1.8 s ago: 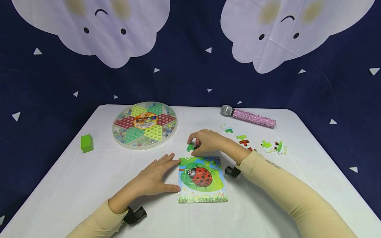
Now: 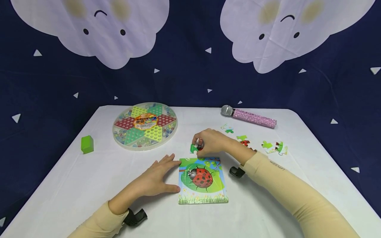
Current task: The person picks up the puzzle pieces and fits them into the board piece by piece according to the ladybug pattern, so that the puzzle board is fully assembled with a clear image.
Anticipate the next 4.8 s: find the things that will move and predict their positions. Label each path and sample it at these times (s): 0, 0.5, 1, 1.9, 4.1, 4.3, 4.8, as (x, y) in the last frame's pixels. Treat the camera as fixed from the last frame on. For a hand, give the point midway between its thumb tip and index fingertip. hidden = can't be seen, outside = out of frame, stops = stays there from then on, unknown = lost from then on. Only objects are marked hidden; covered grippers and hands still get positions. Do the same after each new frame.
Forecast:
green ladybug-head puzzle piece: (196, 147) (197, 149) (197, 153) (192, 170) (190, 174) stops
right hand: (196, 151) (196, 153) (197, 156) (193, 172) (189, 182) stops

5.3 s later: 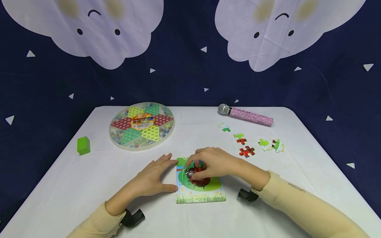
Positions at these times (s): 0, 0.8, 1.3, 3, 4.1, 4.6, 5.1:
red black-spotted puzzle piece: (246, 151) (246, 151) (246, 151) (244, 156) (240, 158) stops
right hand: (190, 174) (235, 150) (246, 153) (245, 155) (242, 161) (240, 161) (238, 162)

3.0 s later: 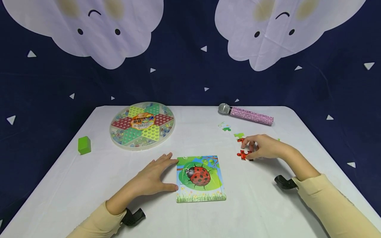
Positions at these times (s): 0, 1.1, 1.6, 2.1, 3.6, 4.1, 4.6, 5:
red black-spotted puzzle piece: (245, 155) (240, 158) (240, 158) (239, 158) (239, 162) (240, 162) (233, 162) (220, 167)
right hand: (245, 155) (242, 161) (241, 161) (238, 161) (241, 163) (244, 163) (238, 163) (225, 168)

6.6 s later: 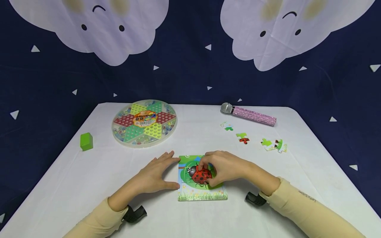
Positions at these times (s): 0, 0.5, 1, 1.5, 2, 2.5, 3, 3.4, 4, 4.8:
right hand: (205, 177) (205, 178) (205, 178) (204, 177) (205, 177) (205, 178) (212, 170) (232, 149) (248, 139) (248, 138)

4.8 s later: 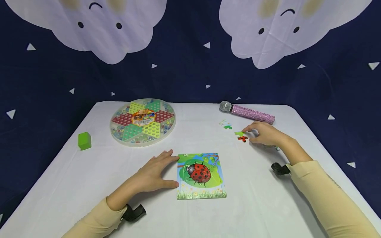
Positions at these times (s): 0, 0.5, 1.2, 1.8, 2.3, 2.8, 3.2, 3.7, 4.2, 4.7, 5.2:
red and lime-green puzzle piece: (242, 137) (242, 137) (241, 137) (244, 135) (246, 138) (247, 141) (247, 142) (248, 142) (248, 142) (247, 143) (242, 143)
right hand: (247, 136) (246, 136) (245, 136) (245, 136) (246, 139) (251, 143) (250, 143) (249, 144) (250, 145) (251, 145) (246, 144)

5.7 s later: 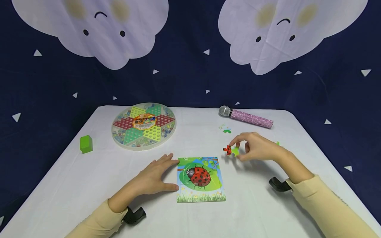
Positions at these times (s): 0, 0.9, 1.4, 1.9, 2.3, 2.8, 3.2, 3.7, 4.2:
red and lime-green puzzle piece: (232, 151) (215, 170) (213, 175) stops
right hand: (235, 152) (219, 172) (216, 177) (214, 179) (214, 179) (213, 180) (214, 160) (223, 133) (226, 127)

